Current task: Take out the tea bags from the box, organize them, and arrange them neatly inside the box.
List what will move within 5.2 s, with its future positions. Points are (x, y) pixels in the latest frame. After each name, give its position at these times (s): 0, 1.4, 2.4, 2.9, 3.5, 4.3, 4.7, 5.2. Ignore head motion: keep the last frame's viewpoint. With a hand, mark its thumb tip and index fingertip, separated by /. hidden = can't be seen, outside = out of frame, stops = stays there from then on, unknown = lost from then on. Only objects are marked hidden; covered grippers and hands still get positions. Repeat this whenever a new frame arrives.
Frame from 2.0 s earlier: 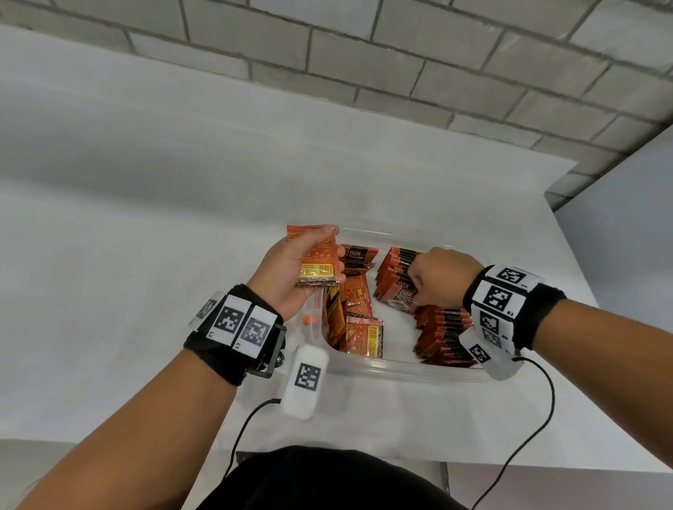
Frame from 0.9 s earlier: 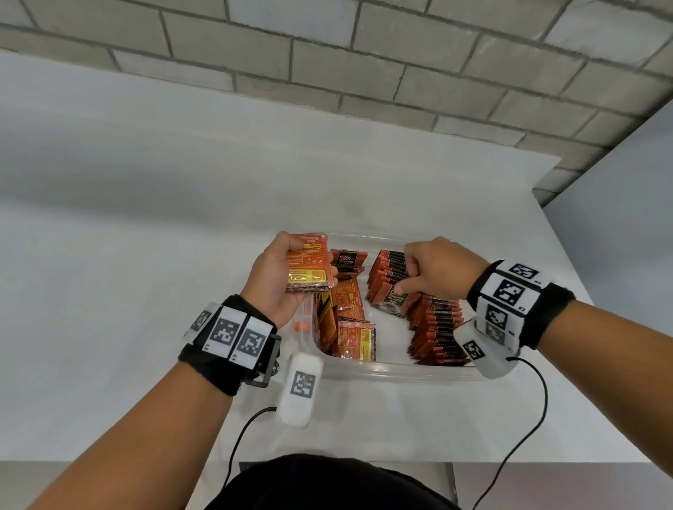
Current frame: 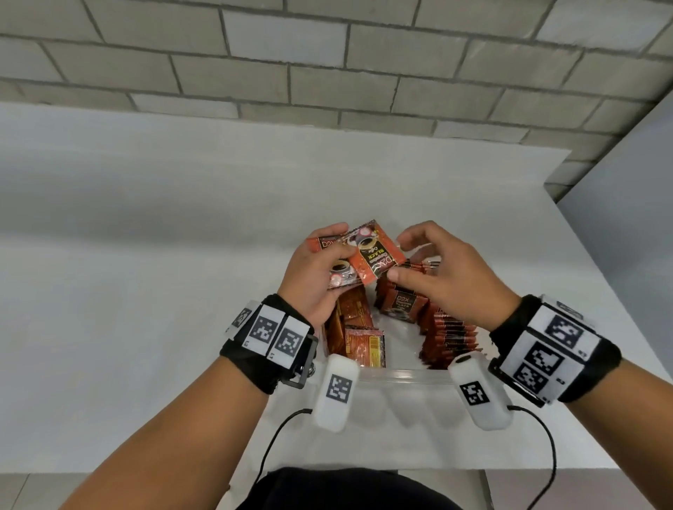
orange sachet: (374, 250) (397, 309) (403, 308) (403, 308) hidden hidden hidden hidden
orange sachet: (336, 265) (319, 276) (349, 277) (423, 249) (409, 308) (399, 309) stops
left hand: (356, 249)/(354, 225) (327, 252)/(332, 243) (351, 266)/(354, 256) (404, 256)/(412, 249) (306, 284)/(307, 267) (317, 292)/(311, 268) stops
right hand: (386, 273)/(394, 244) (411, 297)/(418, 298) (411, 253)/(414, 245) (433, 251)/(440, 242) (420, 306)/(424, 301) (415, 303)/(425, 304) (411, 308)/(424, 298) (412, 306)/(424, 294)

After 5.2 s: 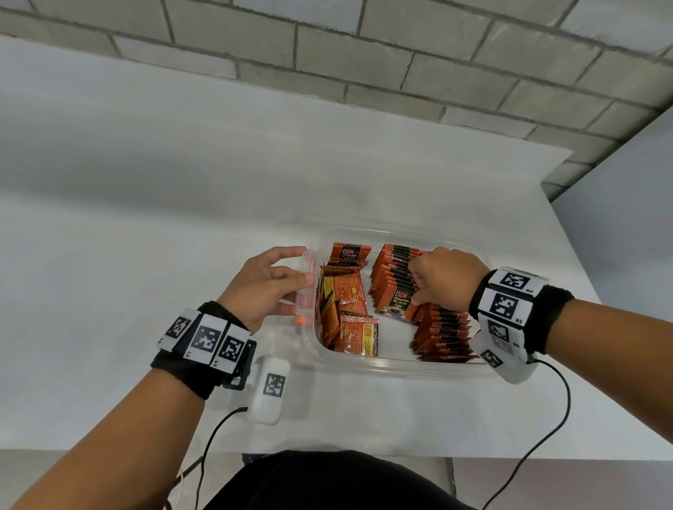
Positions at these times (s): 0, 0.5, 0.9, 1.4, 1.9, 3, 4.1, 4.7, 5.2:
bunch of orange sachets: (353, 315) (353, 315) (353, 315) (341, 309) (343, 307) (410, 256) (398, 264) (406, 256) (414, 263)
left hand: (314, 275)/(310, 250) (312, 276)/(308, 250) (313, 275)/(309, 250) (314, 274)/(308, 250) (312, 275)/(308, 250) (409, 230)/(423, 235) (409, 257)/(418, 239) (413, 259)/(424, 230) (416, 265)/(419, 230)
right hand: (409, 296)/(423, 285) (396, 293)/(413, 294) (358, 319)/(378, 331) (335, 308)/(340, 305) (339, 324)/(332, 310) (409, 266)/(382, 244) (398, 271)/(399, 231) (434, 271)/(447, 257) (446, 275)/(450, 242)

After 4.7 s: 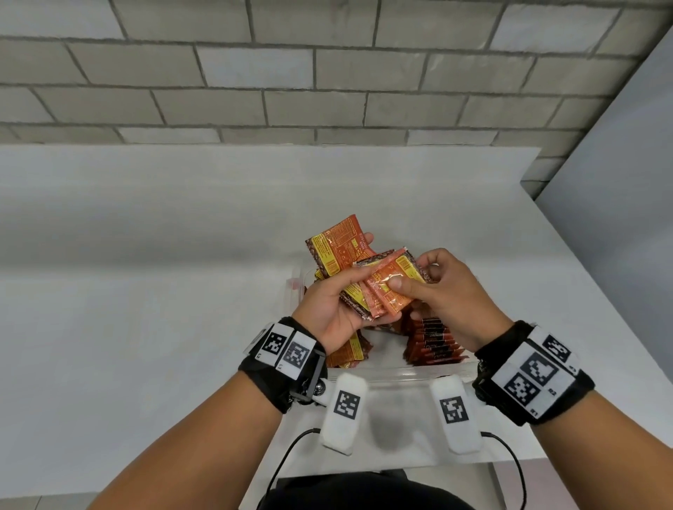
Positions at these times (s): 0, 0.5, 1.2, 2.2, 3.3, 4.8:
bunch of orange sachets: (364, 269) (378, 275) (378, 267) (391, 264) (387, 264) (390, 275)
left hand: (372, 271)/(381, 243) (380, 276)/(380, 245) (379, 273)/(378, 240) (378, 279)/(385, 253) (370, 272)/(363, 237) (380, 280)/(386, 265)
right hand: (391, 278)/(408, 264) (412, 281)/(411, 251) (406, 277)/(403, 257) (419, 263)/(411, 244) (428, 266)/(420, 251) (409, 287)/(394, 267)

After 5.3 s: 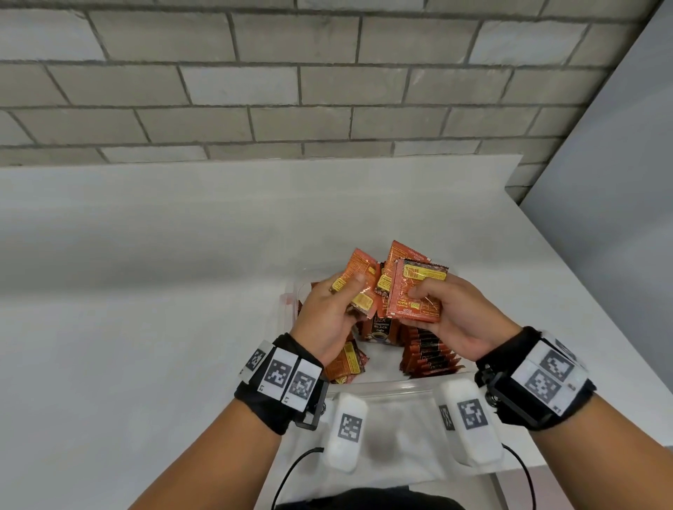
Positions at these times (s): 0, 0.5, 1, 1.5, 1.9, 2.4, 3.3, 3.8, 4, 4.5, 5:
bunch of orange sachets: (391, 285) (398, 288) (384, 304) (371, 306) (372, 304) (374, 304) (333, 296) (343, 296) (320, 291) (279, 294) (277, 295)
orange sachet: hidden hidden hidden hidden hidden hidden (360, 295) (377, 309) (385, 302) (379, 324) (382, 331)
left hand: (364, 273)/(376, 276) (373, 281)/(390, 278) (401, 283)/(407, 276) (376, 292)/(387, 286) (387, 297)/(399, 290) (390, 280)/(401, 277) (349, 291)/(358, 258) (367, 310)/(373, 266) (346, 283)/(339, 258) (288, 276)/(289, 261) (284, 277)/(287, 263)
right hand: (405, 292)/(396, 272) (400, 294)/(386, 274) (385, 309)/(365, 278) (354, 351)/(358, 234) (351, 352)/(344, 245) (354, 343)/(356, 246) (365, 327)/(365, 306) (370, 293)/(360, 252) (384, 293)/(376, 276) (383, 317)/(384, 316) (388, 315)/(391, 314)

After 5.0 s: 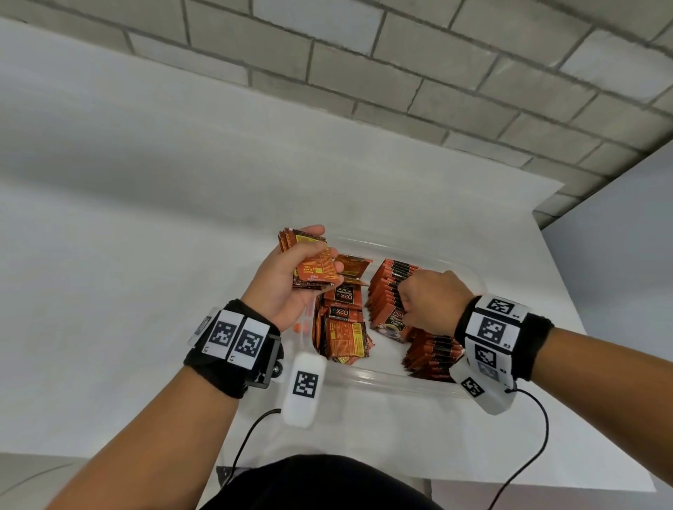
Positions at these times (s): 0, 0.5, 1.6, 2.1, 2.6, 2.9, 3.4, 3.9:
bunch of orange sachets: (310, 260) (310, 260) (346, 271) (327, 257) (310, 263) stops
orange sachet: hidden hidden (379, 269) (405, 291) (392, 325) (394, 325) stops
left hand: (324, 243)/(329, 228) (324, 245)/(328, 227) (376, 274)/(386, 236) (346, 240)/(352, 225) (324, 244)/(332, 231) (323, 243)/(331, 231) (320, 245)/(328, 232) (318, 240)/(330, 232)
right hand: (408, 309)/(411, 309) (404, 315)/(406, 306) (390, 301)/(393, 281) (415, 293)/(418, 282) (397, 333)/(415, 324) (409, 323)/(417, 321) (399, 328)/(413, 316) (405, 318)/(426, 308)

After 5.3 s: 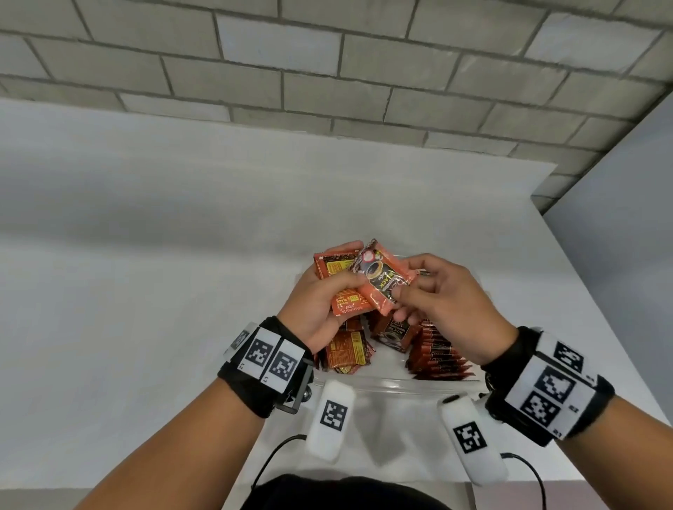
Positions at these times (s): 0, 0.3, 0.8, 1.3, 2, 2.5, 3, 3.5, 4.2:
bunch of orange sachets: (341, 281) (337, 280) (305, 273) (305, 274) (303, 274) (303, 275) (315, 279) (341, 289) (342, 288)
orange sachet: (382, 277) (381, 274) (392, 332) (389, 332) (387, 331) (387, 331) (394, 337) stops
orange sachet: hidden hidden hidden hidden hidden hidden (318, 285) (380, 276) (390, 296)
left hand: (368, 277)/(369, 245) (364, 281)/(363, 242) (316, 254)/(321, 242) (314, 256)/(320, 244) (310, 255)/(319, 243) (310, 256)/(319, 244) (313, 261)/(330, 250) (363, 254)/(377, 264) (370, 279)/(367, 259)
right hand: (391, 291)/(389, 269) (397, 277)/(395, 267) (400, 320)/(399, 318) (401, 325)/(407, 323) (401, 327)/(407, 323) (403, 325)/(409, 325) (387, 300)/(398, 295) (395, 257)/(396, 249) (399, 293)/(395, 277)

